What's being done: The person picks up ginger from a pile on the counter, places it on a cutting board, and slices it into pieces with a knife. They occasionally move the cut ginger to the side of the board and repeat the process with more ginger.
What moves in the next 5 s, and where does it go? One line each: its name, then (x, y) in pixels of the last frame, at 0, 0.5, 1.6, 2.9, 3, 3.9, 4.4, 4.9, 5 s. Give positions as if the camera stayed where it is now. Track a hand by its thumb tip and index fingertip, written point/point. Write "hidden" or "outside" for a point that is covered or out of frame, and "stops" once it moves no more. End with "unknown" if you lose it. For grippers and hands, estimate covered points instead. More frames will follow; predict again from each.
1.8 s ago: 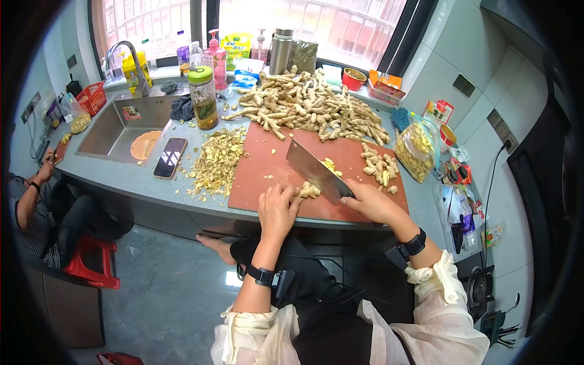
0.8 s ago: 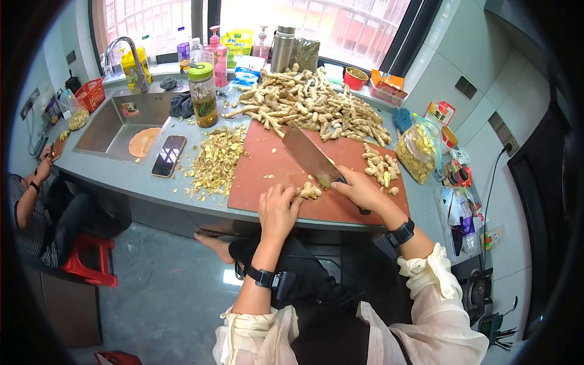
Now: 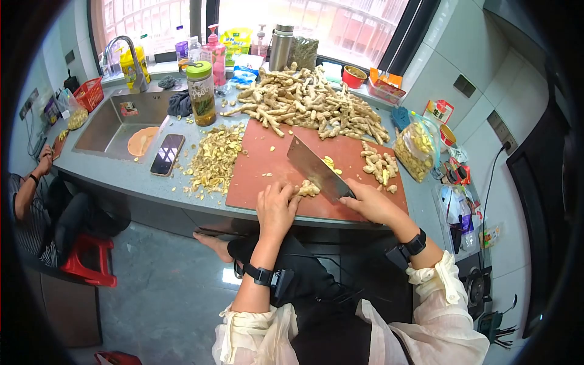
steel cleaver with black handle: (322, 172) (322, 173) (316, 174) (318, 169) (319, 170) (310, 172) (294, 158) (319, 177) (319, 178)
right hand: (343, 201)/(346, 192) (347, 198)/(346, 188) (343, 201)/(350, 191) (344, 198)/(350, 189) (345, 200)/(351, 192) (338, 202)/(343, 190) (316, 181)/(319, 168) (342, 204)/(348, 199) (340, 208)/(346, 203)

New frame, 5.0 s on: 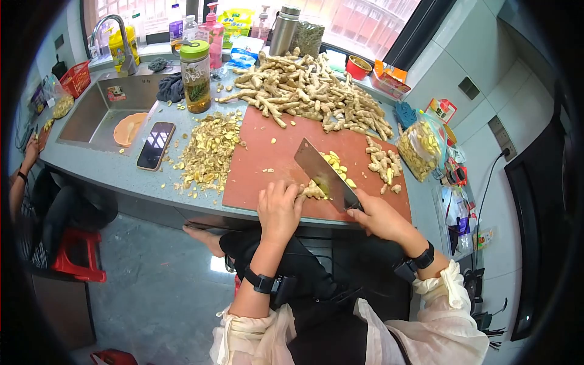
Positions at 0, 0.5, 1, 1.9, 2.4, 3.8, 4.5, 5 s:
steel cleaver with black handle: (328, 178) (336, 163) (341, 167) (326, 175) (321, 173) (324, 173) (301, 160) (317, 167)
right hand: (349, 212)/(355, 205) (359, 196)/(362, 183) (363, 201)/(363, 191) (354, 207)/(360, 194) (353, 204)/(355, 190) (354, 205)/(359, 193) (329, 190)/(334, 178) (344, 193)/(348, 181)

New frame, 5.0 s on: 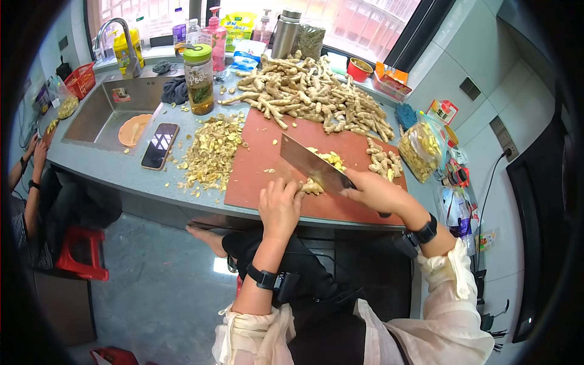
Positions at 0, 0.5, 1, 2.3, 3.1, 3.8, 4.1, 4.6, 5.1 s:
steel cleaver with black handle: (317, 167) (308, 165) (321, 171) (340, 169) (330, 175) (314, 162) (324, 166) (323, 174) (333, 177)
right hand: (343, 193)/(347, 181) (333, 198)/(340, 189) (347, 204)/(355, 195) (363, 203)/(368, 193) (357, 206)/(365, 197) (337, 195)/(344, 184) (347, 196)/(350, 183) (349, 205)/(355, 195) (357, 207)/(363, 197)

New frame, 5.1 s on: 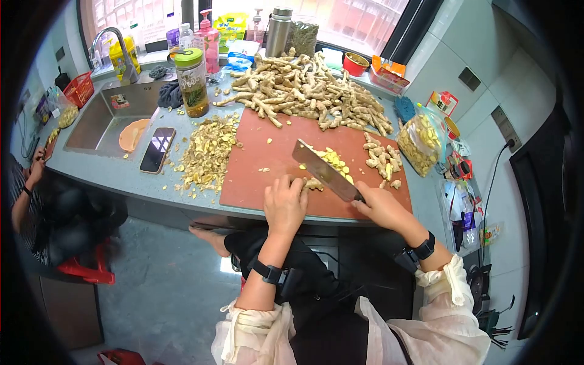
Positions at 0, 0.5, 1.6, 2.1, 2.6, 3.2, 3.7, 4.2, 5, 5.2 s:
steel cleaver with black handle: (328, 173) (327, 174) (295, 158) (327, 180) (335, 157) (327, 170) (321, 174) (295, 162) (355, 161) (357, 167)
right hand: (353, 203)/(359, 193) (356, 207)/(359, 194) (322, 189)/(329, 178) (352, 212)/(359, 203) (353, 193)/(357, 184) (355, 205)/(361, 196) (351, 205)/(359, 193) (326, 193)/(332, 182) (369, 197)/(366, 191) (366, 199)/(363, 195)

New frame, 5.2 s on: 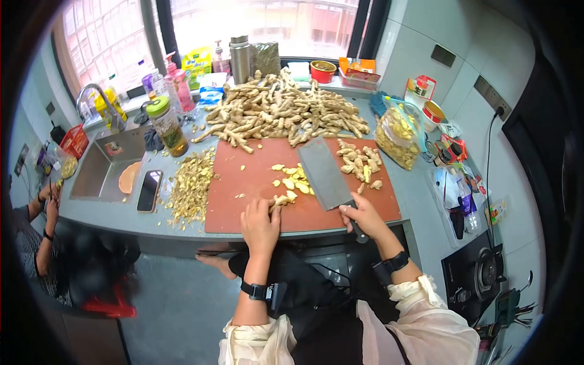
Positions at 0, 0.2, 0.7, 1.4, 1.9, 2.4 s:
steel cleaver with black handle: (326, 177) (333, 172) (335, 172) (332, 171) (299, 186) (316, 170)
small knobby piece of ginger root: (280, 201) (281, 200) (281, 201) (281, 201) (281, 201) (291, 197)
left hand: (278, 208)/(272, 205) (278, 208)/(272, 205) (277, 208)/(273, 201) (278, 209)/(273, 202) (278, 209)/(272, 204) (288, 203)/(281, 198)
right hand: (340, 207)/(337, 203) (342, 208)/(339, 201) (344, 205)/(340, 198) (347, 206)/(342, 196) (329, 211)/(325, 206) (340, 203)/(335, 195)

